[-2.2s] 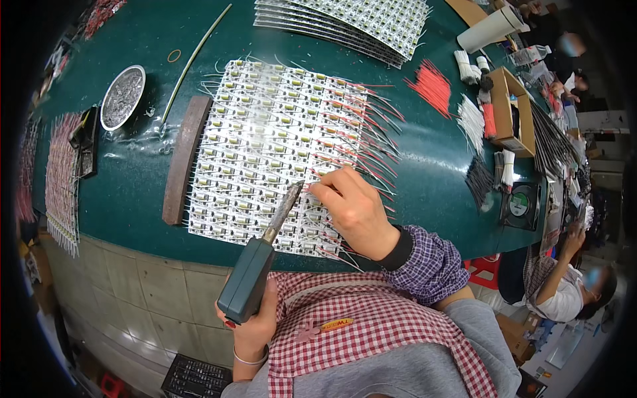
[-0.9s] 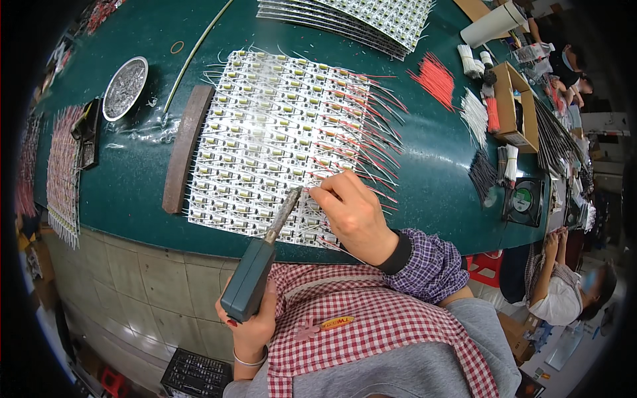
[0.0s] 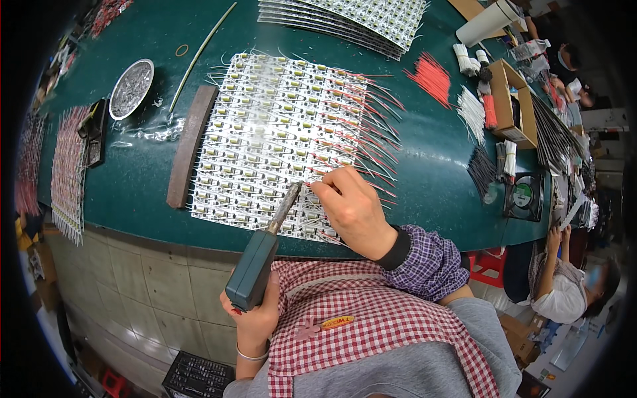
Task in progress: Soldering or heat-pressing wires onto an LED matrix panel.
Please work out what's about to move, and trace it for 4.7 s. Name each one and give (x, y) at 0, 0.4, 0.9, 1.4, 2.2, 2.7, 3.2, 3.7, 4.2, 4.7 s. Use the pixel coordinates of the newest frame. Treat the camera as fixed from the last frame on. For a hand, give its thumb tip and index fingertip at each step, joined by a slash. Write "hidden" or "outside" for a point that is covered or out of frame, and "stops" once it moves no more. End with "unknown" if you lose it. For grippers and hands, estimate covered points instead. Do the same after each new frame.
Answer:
dark green soldering gun: (258, 257) (253, 261) (245, 270) (247, 274) (252, 272) (243, 278) (240, 283) (251, 282) (243, 284) (226, 281)
small bunch of red wires: (310, 184) (310, 184) (346, 191) (307, 197) (307, 196) (336, 196) (306, 209) (305, 212) (304, 211) hidden
left hand: (273, 273)/(264, 266) (271, 276)/(261, 270) (265, 286)/(253, 276) (267, 291)/(256, 284) (269, 289)/(259, 280) (263, 293)/(252, 283) (261, 297)/(248, 285) (268, 298)/(258, 292) (262, 300)/(250, 290) (247, 293)/(232, 279)
right hand: (327, 196)/(316, 186) (329, 196)/(317, 184) (361, 202)/(352, 191) (322, 207)/(315, 201) (325, 208)/(315, 201) (349, 207)/(346, 201) (318, 217)/(315, 212) (314, 216)/(313, 213) (315, 218)/(312, 215) (357, 193)/(356, 189)

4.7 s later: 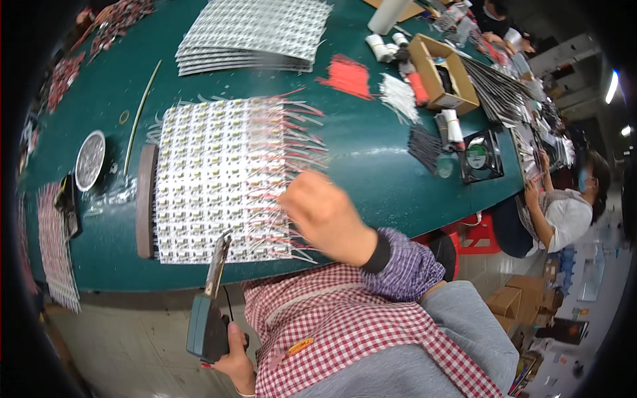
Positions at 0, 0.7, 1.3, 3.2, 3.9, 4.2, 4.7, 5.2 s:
dark green soldering gun: (207, 316) (208, 315) (214, 320) (234, 322) (214, 337) outside (110, 364) (107, 294)
few red wires: hidden (352, 83) (351, 82) (256, 248) (256, 247) (252, 249) hidden hidden
left hand: (228, 323)/(212, 313) (232, 323)/(214, 312) (236, 328)/(217, 318) (252, 332)/(241, 328) (232, 341)/(210, 332) outside unknown
right hand: (294, 206)/(291, 202) (349, 89)/(353, 85) (350, 89)/(353, 85) (265, 250)/(260, 247) (265, 251)/(264, 249) (265, 250)/(261, 248) (317, 237)/(320, 235) (421, 167)/(425, 166)

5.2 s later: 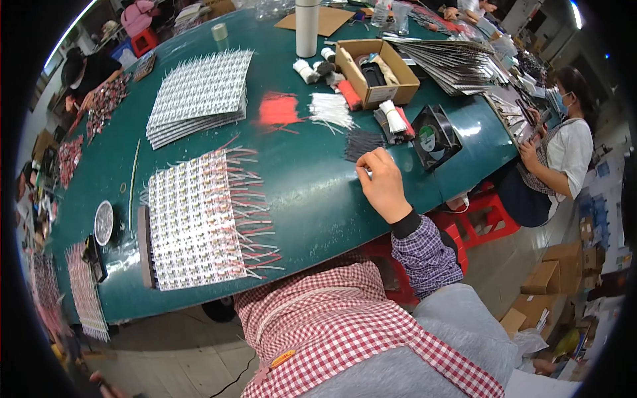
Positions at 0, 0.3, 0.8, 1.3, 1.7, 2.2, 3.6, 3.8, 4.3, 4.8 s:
dark green soldering gun: (115, 314) (119, 285) (129, 267) (134, 269) (131, 276) (132, 272) (139, 295) (140, 286) (140, 248) (148, 223)
small bunch of white wires: hidden hidden (334, 115) (340, 114) (337, 109) (312, 118) (297, 137) (300, 137) (273, 142) (202, 162)
left hand: (103, 365)/(99, 353) (130, 299)/(130, 285) (145, 288)/(149, 280) (152, 282)/(147, 275) (149, 289)/(146, 281) (149, 285)/(144, 274) (155, 309)/(152, 297) (157, 301)/(153, 288) (156, 266)/(151, 252) (166, 232)/(151, 222)
right hand: (360, 169)/(362, 167) (338, 135)/(342, 128) (338, 123)/(336, 123) (341, 116)/(342, 114) (345, 115)/(338, 112) (323, 126)/(323, 125) (309, 140)/(310, 140) (313, 140)/(314, 140) (284, 144)/(280, 144) (217, 164)/(204, 161)

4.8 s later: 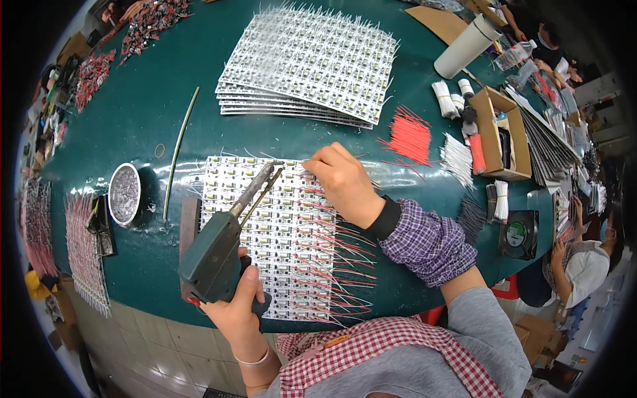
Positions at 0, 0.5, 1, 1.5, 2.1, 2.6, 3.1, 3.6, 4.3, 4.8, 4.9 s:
dark green soldering gun: (219, 246) (250, 232) (255, 231) (245, 237) (241, 244) (248, 252) (250, 251) (246, 253) (252, 256) (247, 253) (250, 249)
small bunch of white wires: (304, 164) (302, 167) (302, 167) (301, 167) (305, 168) (300, 180) (300, 180) (365, 145) (371, 135) (304, 182) (301, 182)
left hand: (251, 268)/(222, 242) (268, 253)/(251, 241) (276, 250)/(263, 242) (268, 254)/(252, 246) (259, 261)/(243, 245) (265, 270)/(245, 255) (266, 271)/(248, 255) (263, 273)/(243, 255) (271, 273)/(251, 260) (267, 270)/(251, 261) (269, 268)/(251, 258)
right hand: (322, 175)/(308, 165) (317, 181)/(308, 168) (319, 181)/(309, 168) (318, 181)/(308, 168) (322, 183)/(314, 169) (317, 194)/(306, 180) (317, 194)/(307, 180) (387, 157)/(375, 147) (383, 158)/(378, 153) (320, 187)/(312, 180) (318, 189)/(309, 181)

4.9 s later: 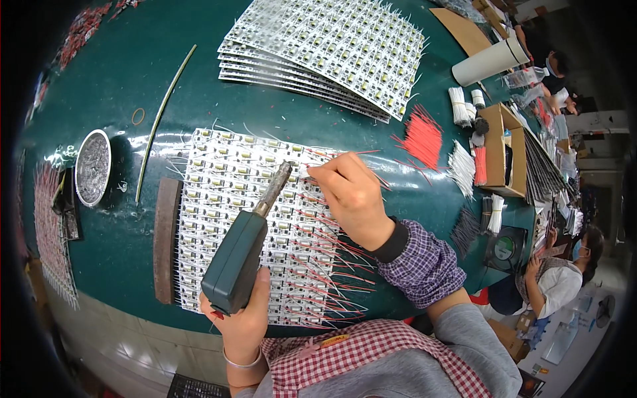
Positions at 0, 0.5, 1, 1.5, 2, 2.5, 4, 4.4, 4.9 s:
dark green soldering gun: (241, 247) (250, 241) (247, 244) (239, 249) (240, 259) (247, 257) (240, 274) (244, 273) (231, 281)
small bunch of white wires: (306, 171) (306, 170) (305, 169) (307, 171) (305, 185) (303, 185) (301, 199) stops
left hand: (264, 271)/(242, 257) (269, 266)/(251, 254) (266, 267)/(253, 257) (263, 274)/(243, 261) (262, 281)/(242, 270) (265, 279)/(249, 268) (254, 295)/(238, 280) (264, 296)/(241, 283) (251, 300)/(232, 283)
right hand: (324, 182)/(316, 172) (323, 184)/(314, 171) (322, 183)/(312, 170) (324, 186)/(315, 171) (323, 202)/(313, 186) (324, 198)/(310, 185) (321, 215)/(311, 200) stops

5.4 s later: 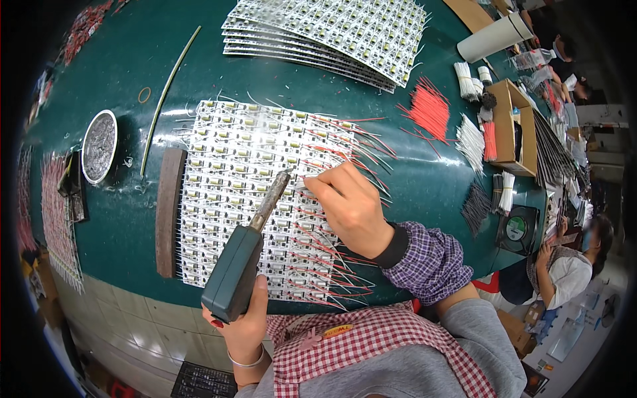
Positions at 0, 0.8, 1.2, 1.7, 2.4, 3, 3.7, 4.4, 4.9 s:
dark green soldering gun: (238, 260) (242, 260) (246, 256) (237, 264) (229, 266) (243, 271) (247, 269) (241, 274) (247, 266)
small bunch of white wires: (304, 181) (304, 181) (303, 181) (302, 182) (362, 198) (301, 196) stops
left hand: (260, 279)/(243, 268) (265, 283)/(246, 272) (268, 281)/(249, 271) (260, 283)/(243, 271) (254, 285)/(237, 275) (265, 293)/(242, 281) (265, 289)/(253, 282) (263, 295)/(247, 284) (268, 290)/(251, 279)
right hand: (323, 198)/(312, 182) (323, 196)/(312, 181) (322, 193)/(310, 181) (321, 196)/(311, 182) (377, 209)/(373, 199) (322, 211)/(311, 197) (320, 214)/(310, 197) (319, 215)/(309, 197) (316, 210)/(307, 197)

